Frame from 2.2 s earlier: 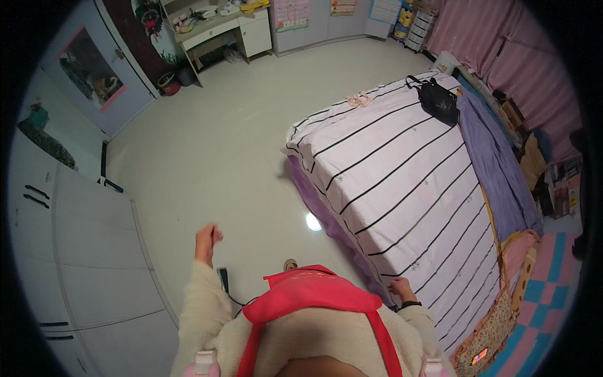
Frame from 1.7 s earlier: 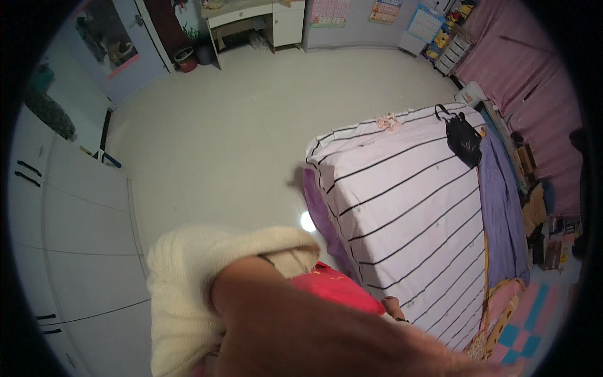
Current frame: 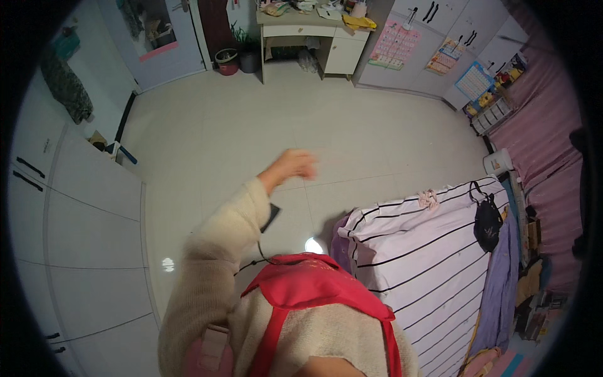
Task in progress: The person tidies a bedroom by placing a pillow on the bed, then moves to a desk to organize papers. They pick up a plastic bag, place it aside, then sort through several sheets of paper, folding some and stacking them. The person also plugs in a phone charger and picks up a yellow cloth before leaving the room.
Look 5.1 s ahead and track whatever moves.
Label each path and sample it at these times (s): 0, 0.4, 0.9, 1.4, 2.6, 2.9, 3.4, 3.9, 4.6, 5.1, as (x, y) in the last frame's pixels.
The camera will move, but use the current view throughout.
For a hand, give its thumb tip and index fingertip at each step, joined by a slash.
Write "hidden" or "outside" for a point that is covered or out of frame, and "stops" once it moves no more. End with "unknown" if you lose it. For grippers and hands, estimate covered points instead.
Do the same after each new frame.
clear plastic bag: (307, 60) (307, 60) (307, 60) (307, 60) (307, 60) (307, 60) (307, 60) (307, 60) (315, 64) (321, 67)
left hand: (299, 176)/(303, 171) (192, 261)/(198, 270) (216, 263)/(211, 260) (211, 197)/(215, 201) (269, 81)/(268, 85) (296, 65)/(295, 68) (315, 61)/(313, 63) (306, 62)/(307, 62) (303, 70)/(303, 70) (314, 72)/(313, 73)
right hand: (375, 307)/(374, 305) (376, 325)/(374, 328) (390, 273)/(388, 272) (379, 221)/(377, 223) (363, 130)/(362, 133) (349, 133)/(348, 136) (343, 111)/(343, 114) (309, 82)/(314, 85) (327, 85)/(328, 87) (316, 88)/(317, 90)

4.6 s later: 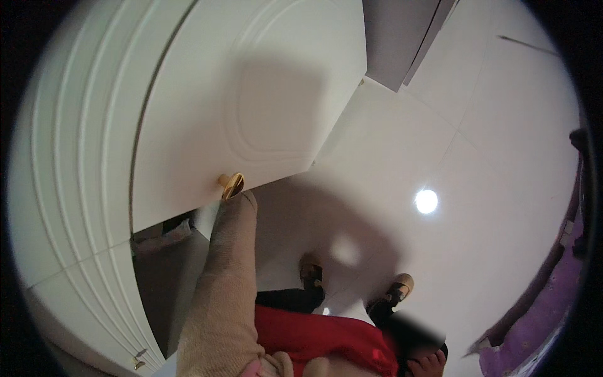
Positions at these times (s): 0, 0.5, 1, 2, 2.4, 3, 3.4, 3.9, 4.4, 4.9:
clear plastic bag: (270, 210) (308, 251) hidden hidden hidden hidden hidden hidden hidden hidden
left hand: (249, 174)/(247, 169) (307, 268)/(306, 265) unknown
right hand: (409, 372)/(412, 362) outside/(390, 369) outside/(480, 357) unknown

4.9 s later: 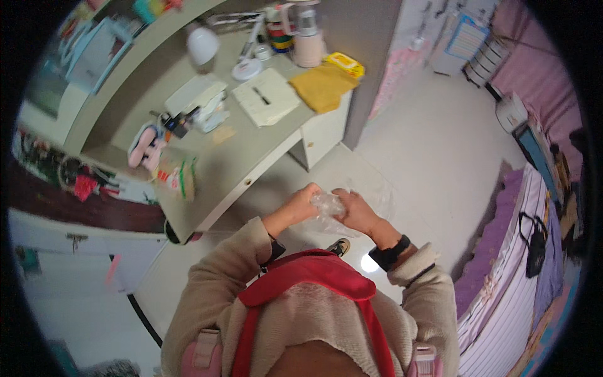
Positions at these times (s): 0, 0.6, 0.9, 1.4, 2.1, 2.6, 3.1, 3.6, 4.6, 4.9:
clear plastic bag: (337, 205) (219, 263) (191, 252) (184, 254) (170, 237) (189, 227) (179, 224) (166, 221) hidden hidden
left hand: (318, 211)/(319, 195) (200, 253)/(191, 240) (171, 261)/(188, 253) (181, 255)/(187, 249) (168, 245)/(167, 243) (193, 226)/(192, 223) (196, 229)/(194, 223) (188, 234)/(185, 225) (213, 191)/(223, 188) (239, 151)/(237, 142)
right hand: (334, 218)/(330, 196) (199, 245)/(199, 242) (179, 239)/(175, 234) (189, 260)/(176, 257) (187, 229)/(184, 226) (197, 231)/(193, 227) (189, 238)/(186, 230) (183, 230)/(179, 219) (305, 217)/(306, 212) (314, 224)/(315, 213)

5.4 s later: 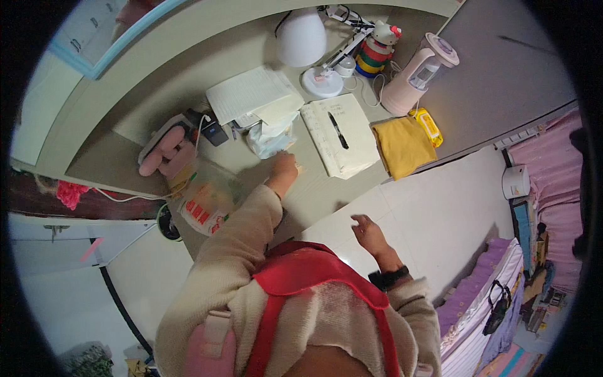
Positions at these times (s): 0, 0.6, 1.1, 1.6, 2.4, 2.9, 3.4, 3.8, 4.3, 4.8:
pair of thin beige socks: (296, 168) (292, 168) (316, 175) (315, 174) (256, 159) stops
lined sheet of paper: (247, 94) (247, 94) (247, 94) (247, 94) (248, 93) (269, 106) (308, 150) (322, 157) (289, 173) (259, 170)
cream sheet of paper: (280, 114) (280, 114) (280, 114) (280, 114) (280, 114) (340, 153) (340, 128) (349, 126) (328, 134) (328, 134)
left hand: (296, 167)/(293, 161) (282, 166)/(280, 165) (303, 191)/(297, 191) (287, 200)/(285, 195) (252, 112)/(249, 105) (250, 114)/(249, 108) (313, 153)/(303, 137) (319, 154)/(304, 133) (270, 189)/(264, 190) (257, 200)/(253, 196)
right hand: (354, 228)/(354, 217) (308, 183)/(304, 184) (316, 182)/(317, 186) (325, 171)/(323, 175) (324, 171)/(320, 167) (317, 137)/(311, 138) (330, 145)/(327, 148) (341, 152)/(337, 160) (345, 154)/(360, 155) (296, 97)/(300, 102)

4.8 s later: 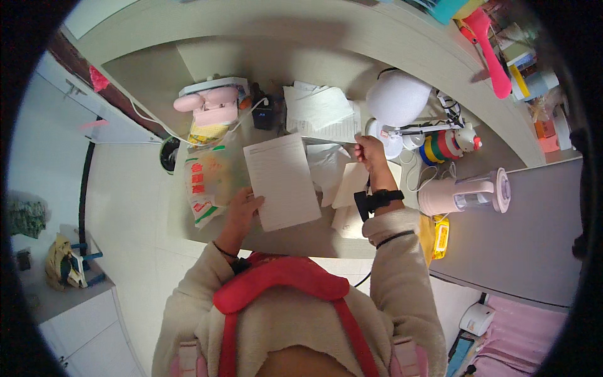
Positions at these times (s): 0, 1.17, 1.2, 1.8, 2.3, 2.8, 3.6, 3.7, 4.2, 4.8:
lined sheet of paper: (282, 182) (297, 171) (294, 171) (276, 232) (306, 222) stops
folded white paper tissues: (326, 107) (326, 107) (326, 107) (325, 126) (355, 143) (394, 190) (377, 222) (384, 223) (405, 240) (400, 242)
white paper tissue: hidden (319, 104) (319, 104) (319, 104) (319, 104) (343, 126) (334, 163) (336, 165) (378, 202) (399, 219)
left hand: (260, 199)/(259, 192) (283, 185)/(285, 178) (280, 187)/(281, 179) (258, 225)/(258, 217) (310, 159)/(307, 151) (333, 126)/(331, 127) (336, 183)/(332, 179) (342, 170)/(335, 165) (361, 216)/(359, 213) (383, 225)/(384, 224)
right hand: (356, 135)/(356, 141) (301, 218)/(297, 214) (304, 219)/(299, 216) (337, 130)/(335, 108) (366, 151)/(366, 141) (390, 187)/(394, 189) (377, 215)/(386, 204) (386, 217)/(394, 206) (391, 233)/(392, 224) (394, 242)/(391, 230)

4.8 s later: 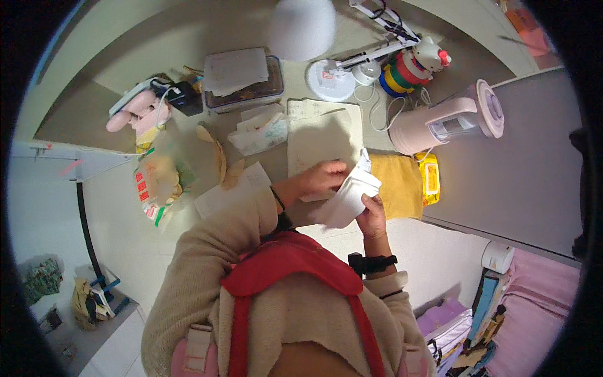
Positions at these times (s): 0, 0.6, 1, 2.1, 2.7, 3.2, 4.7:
cream sheet of paper: (318, 148) (327, 156) (347, 182) (300, 189) (312, 192) (314, 183) (250, 55)
folded white paper tissues: (348, 201) (362, 198) (346, 196) (309, 212) (313, 219) (314, 211) (238, 75)
white paper tissue: (361, 168) (378, 177) hidden hidden hidden hidden hidden
left hand: (346, 178)/(349, 177) (319, 133)/(313, 117) (334, 171)/(333, 168) (238, 82)/(232, 70) (223, 69)/(222, 65) (235, 90)/(232, 78) (219, 169)/(220, 158)
right hand: (365, 196)/(361, 182) (374, 200)/(377, 188) (373, 183)/(365, 171) (322, 191)/(325, 180) (329, 195)/(331, 188) (331, 188)/(328, 188) (260, 68)/(257, 75)

